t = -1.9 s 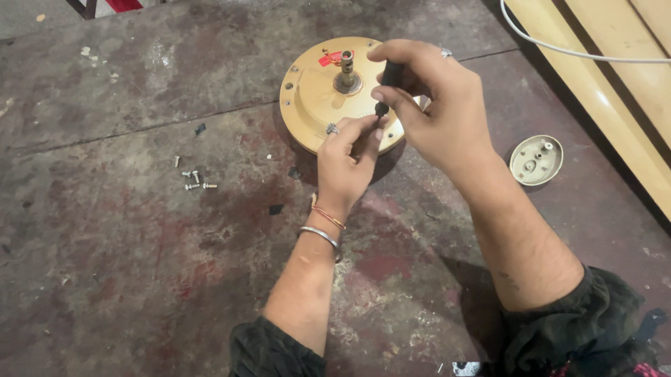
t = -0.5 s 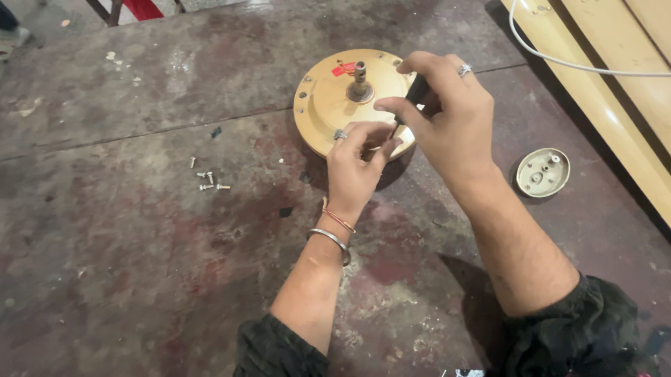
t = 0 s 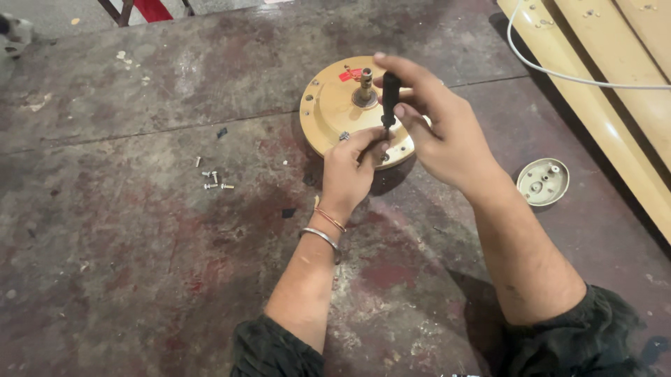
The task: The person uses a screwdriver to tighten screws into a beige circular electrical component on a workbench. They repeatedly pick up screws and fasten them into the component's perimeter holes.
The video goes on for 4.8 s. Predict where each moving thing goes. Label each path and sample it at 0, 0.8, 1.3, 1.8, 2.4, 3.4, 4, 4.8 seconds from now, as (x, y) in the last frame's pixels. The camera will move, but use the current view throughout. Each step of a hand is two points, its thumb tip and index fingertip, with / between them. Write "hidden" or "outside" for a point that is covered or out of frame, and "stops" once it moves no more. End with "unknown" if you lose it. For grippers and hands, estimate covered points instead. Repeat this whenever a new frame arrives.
black-handled screwdriver: (389, 110) (393, 106) (400, 103) (402, 116) (402, 114) (395, 120) (405, 116) (407, 108)
left hand: (386, 144)/(385, 132) (392, 142)/(381, 132) (390, 143)/(392, 128) (396, 145)/(385, 127) (386, 141)/(390, 125) (384, 141)/(393, 121) (388, 142)/(390, 119) (403, 139)/(399, 118)
right hand: (402, 110)/(385, 58) (382, 108)/(405, 67) (400, 109)/(393, 58) (378, 116)/(396, 80) (400, 112)/(391, 77) (411, 119)/(382, 82) (387, 116)/(426, 95) (395, 108)/(420, 86)

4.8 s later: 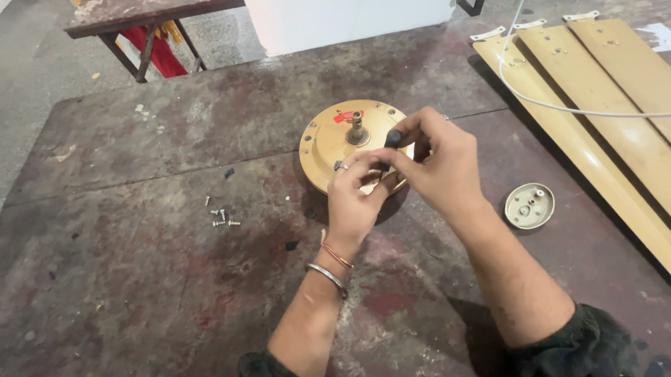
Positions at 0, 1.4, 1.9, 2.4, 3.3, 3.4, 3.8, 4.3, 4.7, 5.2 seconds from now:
left hand: (390, 177)/(385, 158) (395, 181)/(379, 150) (373, 171)/(374, 155) (383, 176)/(381, 165) (382, 170)/(381, 152) (379, 173)/(370, 151) (395, 182)/(384, 157) (376, 166)/(377, 156) (385, 177)/(370, 145) (377, 169)/(362, 150)
right hand: (378, 151)/(399, 132) (385, 158)/(385, 131) (386, 159)/(367, 127) (371, 161)/(378, 135) (383, 154)/(388, 121) (396, 161)/(375, 138) (383, 150)/(396, 128) (388, 157)/(381, 125) (379, 151)/(398, 127) (390, 156)/(376, 122)

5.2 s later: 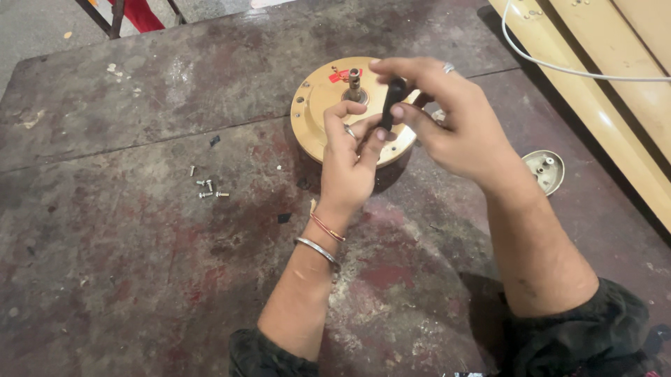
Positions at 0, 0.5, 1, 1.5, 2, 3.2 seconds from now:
black-handled screwdriver: (389, 112) (396, 113) (392, 112) (397, 113) (381, 113) (362, 106)
left hand: (380, 131)/(364, 108) (400, 140)/(391, 117) (377, 124)/(384, 118) (402, 143)/(380, 119) (376, 127)/(383, 117) (363, 145)/(360, 137)
right hand: (397, 113)/(382, 69) (381, 115)/(409, 95) (401, 110)/(387, 76) (383, 106)/(429, 101) (402, 106)/(386, 80) (368, 136)/(364, 132)

